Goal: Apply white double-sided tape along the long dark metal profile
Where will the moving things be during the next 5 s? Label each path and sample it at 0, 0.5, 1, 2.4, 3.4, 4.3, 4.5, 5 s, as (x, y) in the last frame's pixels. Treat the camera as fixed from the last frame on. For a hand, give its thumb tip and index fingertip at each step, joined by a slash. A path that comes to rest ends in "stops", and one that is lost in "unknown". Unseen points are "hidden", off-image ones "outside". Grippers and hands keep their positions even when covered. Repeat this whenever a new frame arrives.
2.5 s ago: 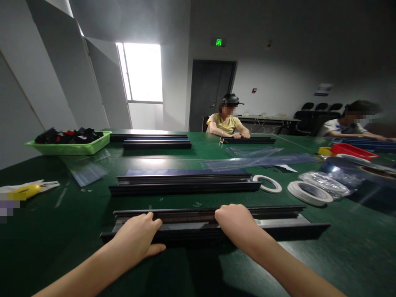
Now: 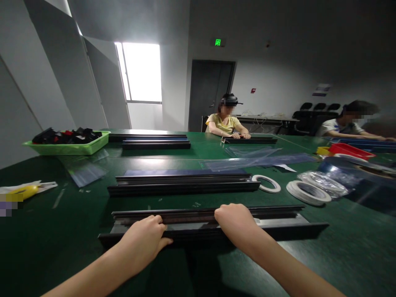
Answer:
long dark metal profile: (211, 226) (210, 227) (211, 227) (211, 226) (209, 229) (202, 229) stops
left hand: (171, 236)/(167, 236) (172, 236)/(168, 236) (171, 236)/(168, 234) (172, 236)/(168, 235) (167, 239)/(162, 242) (157, 244)/(155, 234) (157, 245)/(159, 231) (162, 246)/(158, 237)

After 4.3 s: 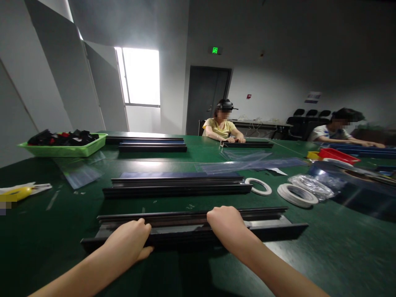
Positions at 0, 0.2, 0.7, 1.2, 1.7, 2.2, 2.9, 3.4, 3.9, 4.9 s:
long dark metal profile: (194, 229) (194, 230) (195, 230) (195, 230) (194, 230) (196, 230) (192, 231) (192, 231) (191, 232) (185, 232)
left hand: (150, 243)/(148, 234) (150, 245)/(152, 231) (155, 246)/(151, 237) (159, 242)/(157, 231) (162, 242)/(157, 232) (169, 242)/(160, 232) (162, 244)/(156, 238) (159, 243)/(149, 235) (165, 245)/(163, 237) (157, 244)/(148, 237)
right hand: (217, 221)/(215, 224) (216, 221)/(214, 224) (216, 222)/(215, 225) (216, 223)/(215, 225) (219, 221)/(215, 224) (217, 222)/(218, 226) (218, 223)/(217, 226) (217, 223)/(218, 228) (217, 224)/(218, 228) (227, 224)/(225, 229)

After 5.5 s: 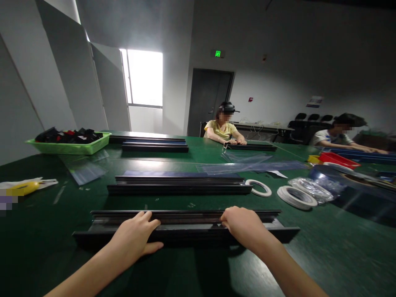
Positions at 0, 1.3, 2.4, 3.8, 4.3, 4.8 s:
long dark metal profile: (187, 229) (187, 229) (177, 228) (176, 228) (175, 228) (169, 229)
left hand: (160, 240)/(159, 226) (163, 239)/(166, 227) (152, 238)/(152, 232) (163, 237)/(166, 229) (161, 235)/(161, 231) (156, 237)/(149, 233)

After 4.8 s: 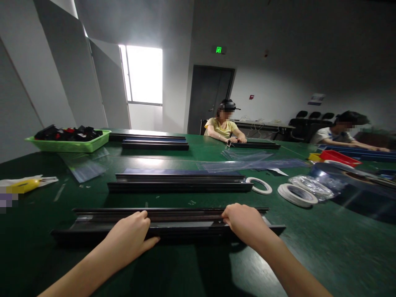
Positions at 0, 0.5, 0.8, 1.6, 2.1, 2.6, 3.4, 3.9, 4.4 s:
long dark metal profile: (170, 226) (172, 226) (172, 226) (168, 226) (168, 226) (168, 227) (162, 227) (159, 227) (159, 227)
left hand: (158, 234)/(150, 230) (158, 235)/(157, 224) (158, 236)/(157, 227) (163, 235)/(163, 229) (162, 235)/(157, 228) (164, 236)/(163, 225) (159, 237)/(157, 233) (154, 238)/(152, 229) (155, 238)/(158, 225)

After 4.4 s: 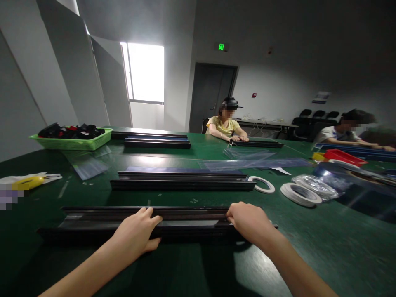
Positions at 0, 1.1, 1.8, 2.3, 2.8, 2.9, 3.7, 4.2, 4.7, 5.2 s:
long dark metal profile: (161, 224) (159, 224) (155, 225) (154, 226) (154, 226) (154, 226) (155, 225) (155, 226) (151, 227) (147, 227)
left hand: (158, 236)/(160, 223) (166, 234)/(165, 227) (161, 236)/(160, 227) (161, 235)/(160, 227) (161, 235)/(161, 224) (161, 235)/(162, 224) (169, 234)/(168, 227) (169, 235)/(168, 231) (165, 233)/(162, 233) (159, 235)/(152, 226)

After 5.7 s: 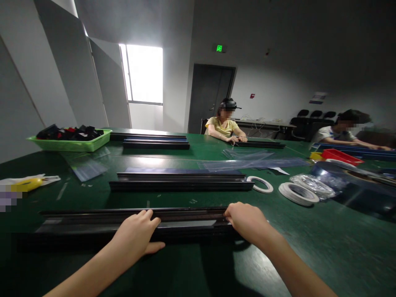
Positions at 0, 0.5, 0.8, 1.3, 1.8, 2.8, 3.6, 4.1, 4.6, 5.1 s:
long dark metal profile: (146, 228) (145, 228) (145, 228) (139, 230) (140, 229) (137, 230) (131, 232) (130, 232) (130, 232) (122, 232)
left hand: (161, 239)/(159, 225) (167, 235)/(165, 230) (168, 235)/(163, 231) (160, 235)/(152, 234) (160, 245)/(159, 224) (165, 234)/(165, 236) (166, 242)/(160, 230) (166, 239)/(167, 236) (167, 238)/(169, 236) (154, 240)/(156, 237)

